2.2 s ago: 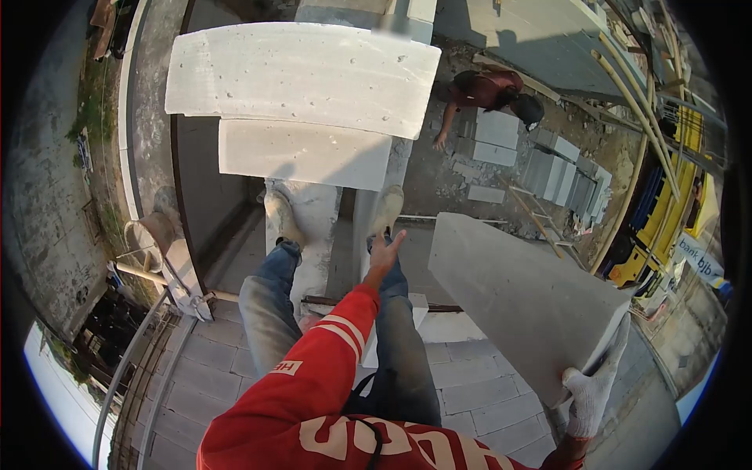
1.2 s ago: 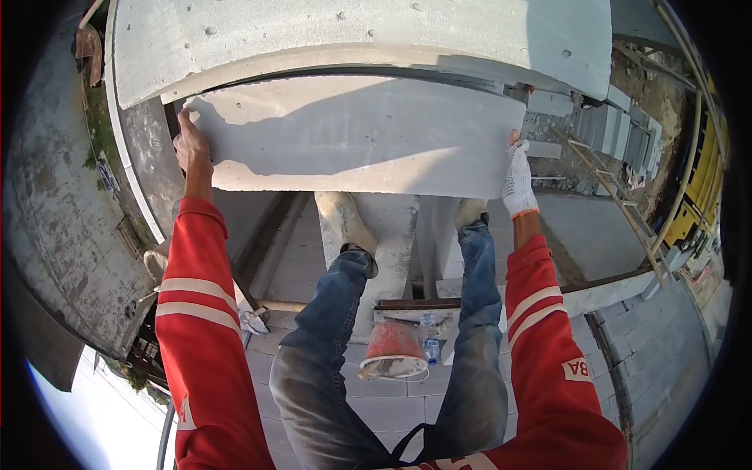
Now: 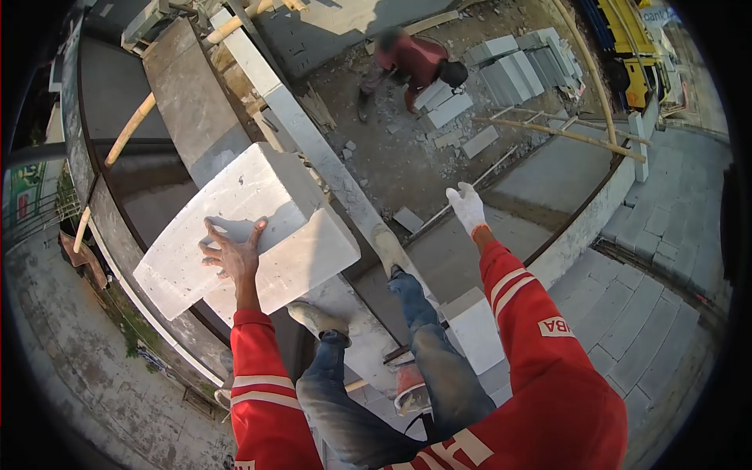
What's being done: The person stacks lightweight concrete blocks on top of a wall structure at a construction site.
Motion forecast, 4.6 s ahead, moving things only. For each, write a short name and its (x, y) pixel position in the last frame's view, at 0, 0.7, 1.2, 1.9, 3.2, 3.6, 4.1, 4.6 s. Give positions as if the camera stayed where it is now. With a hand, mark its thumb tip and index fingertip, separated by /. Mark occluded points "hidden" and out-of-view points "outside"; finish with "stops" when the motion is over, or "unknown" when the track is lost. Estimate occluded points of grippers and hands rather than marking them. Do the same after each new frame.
light grey concrete block: hidden (397, 107) (410, 144) (477, 273) (279, 281) stops
right hand: (448, 191)/(460, 186) (458, 191)/(486, 166) (421, 146)/(464, 128) (550, 308)/(569, 242) (340, 193)/(332, 197) (375, 235)/(376, 233) (440, 222)/(446, 220) (462, 192)/(483, 175)

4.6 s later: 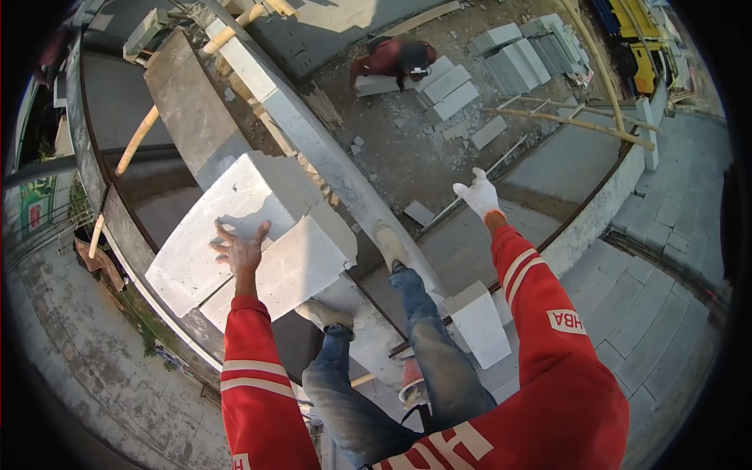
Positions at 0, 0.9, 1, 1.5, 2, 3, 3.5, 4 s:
light grey concrete block: (378, 85) (443, 155) (444, 166) (452, 312) (442, 365) (277, 279) (270, 280) (267, 283)
left hand: (269, 225)/(216, 224) (273, 225)/(216, 223) (272, 222)/(215, 223) (387, 270)/(366, 263) (336, 331)/(356, 332) (198, 323)/(206, 331) (227, 324)/(197, 328) unknown
right hand: (455, 187)/(477, 169) (463, 144)/(503, 148) (466, 160)/(503, 159) (554, 305)/(598, 238) (671, 314)/(667, 283) (332, 226)/(333, 225) (316, 243)/(330, 232) (310, 251)/(324, 239)

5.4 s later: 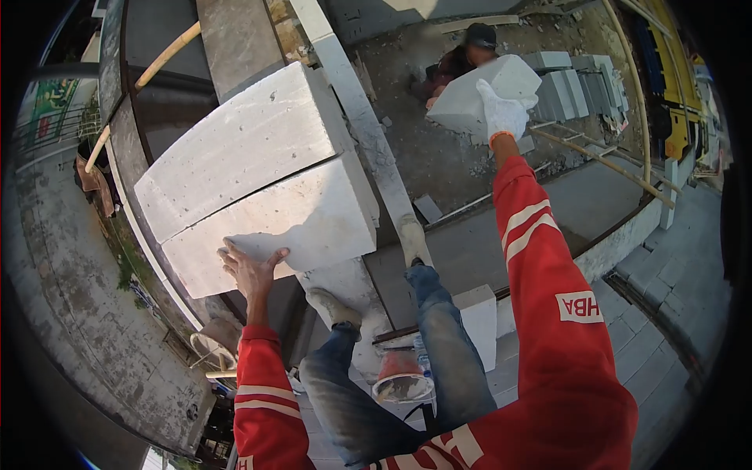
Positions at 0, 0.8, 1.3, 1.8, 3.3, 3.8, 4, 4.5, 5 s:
light grey concrete block: (482, 99) (567, 290) (495, 313) (392, 265) (342, 261) stops
light grey concrete block: hidden hidden hidden hidden hidden (450, 94) (450, 94) (468, 103) (532, 188)
left hand: (289, 253)/(224, 243) (350, 282)/(333, 284) (349, 306)/(357, 310) (303, 285)/(301, 292) (230, 279)/(201, 284) (257, 229)/(228, 229) stops
right hand: (479, 90)/(533, 103) (635, 367)/(681, 288) (617, 385)/(625, 342) (492, 242)/(482, 237) (404, 220)/(399, 225) (451, 206)/(467, 197) (478, 181)/(507, 171) (487, 83)/(530, 102) (567, 206)/(618, 149)

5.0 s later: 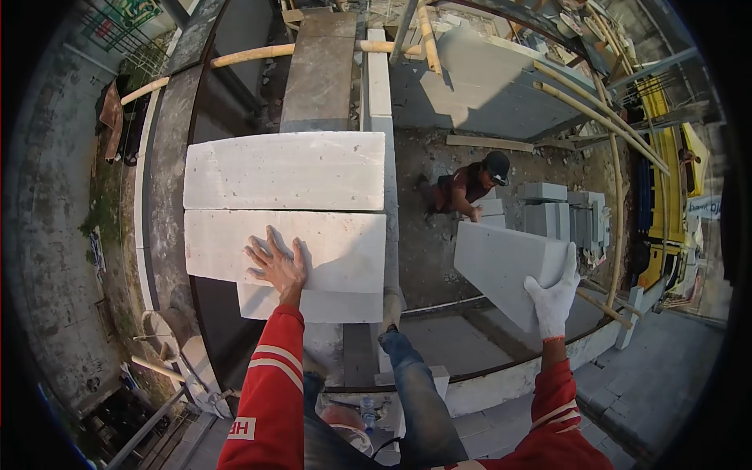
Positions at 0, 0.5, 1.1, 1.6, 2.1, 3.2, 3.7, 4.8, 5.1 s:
light grey concrete block: (511, 270) (541, 387) (336, 331) (314, 300) stops
light grey concrete block: hidden hidden hidden hidden hidden hidden (475, 182) (484, 310) (493, 404)
left hand: (294, 244)/(267, 231) (393, 347)/(402, 346) (240, 313)/(243, 327) (221, 287)/(223, 301) (248, 287)/(220, 277) (334, 235)/(311, 217) (333, 237)/(308, 219) (342, 243)/(313, 224) (395, 349)/(393, 344)
right hand: (533, 283)/(575, 249) (605, 436)/(639, 383) (430, 316)/(425, 315) (392, 284)/(387, 285) (384, 321)/(398, 311) (471, 281)/(483, 277) (480, 273)/(501, 275) (518, 323)/(553, 290) (578, 443)/(627, 380)

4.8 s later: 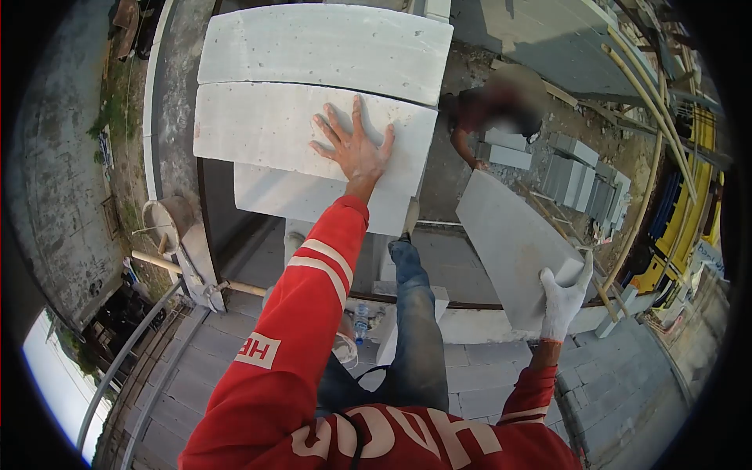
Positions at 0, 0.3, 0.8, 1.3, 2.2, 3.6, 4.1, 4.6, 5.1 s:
light grey concrete block: (517, 247) (510, 359) (387, 269) (317, 202) stops
light grey concrete block: hidden hidden hidden hidden hidden (534, 125) (551, 144) (555, 241) (506, 377)
left hand: (381, 132)/(351, 105) (411, 263)/(407, 255) (285, 239)/(277, 246) (221, 178)/(209, 186) (351, 140)/(322, 110) (404, 125)/(379, 94) (402, 125)/(381, 94) (412, 134)/(382, 99) (392, 275)/(397, 273)
right hand: (549, 274)/(589, 253) (579, 431)/(637, 384) (535, 282)/(512, 267) (443, 197)/(419, 190) (433, 220)/(437, 217) (522, 192)/(539, 213) (581, 136)/(589, 180) (597, 261)/(624, 251) (600, 453)/(638, 416)

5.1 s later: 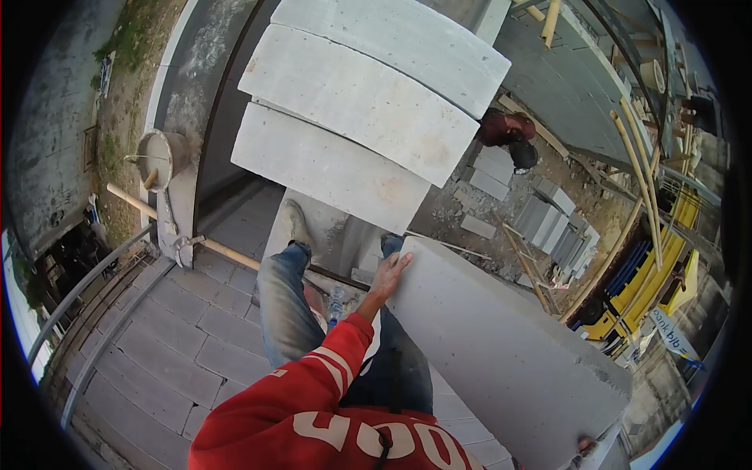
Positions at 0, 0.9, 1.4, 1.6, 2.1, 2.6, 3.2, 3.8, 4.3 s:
light grey concrete block: (508, 352) (328, 180) (328, 171) stops
left hand: (406, 255)/(403, 257) (237, 113)/(212, 114) (282, 137)/(248, 105) (350, 172)/(312, 124) (369, 178)/(344, 116) (392, 185)/(377, 121) (379, 175)/(369, 112) (373, 166)/(366, 107) (388, 175)/(378, 119)
right hand: (590, 417)/(615, 391) (450, 208)/(429, 195) (421, 196)/(461, 194) (403, 181)/(444, 158) (412, 192)/(445, 167) (465, 353)/(487, 350) (431, 308)/(443, 302) (410, 316)/(414, 315) (411, 289)/(417, 286)

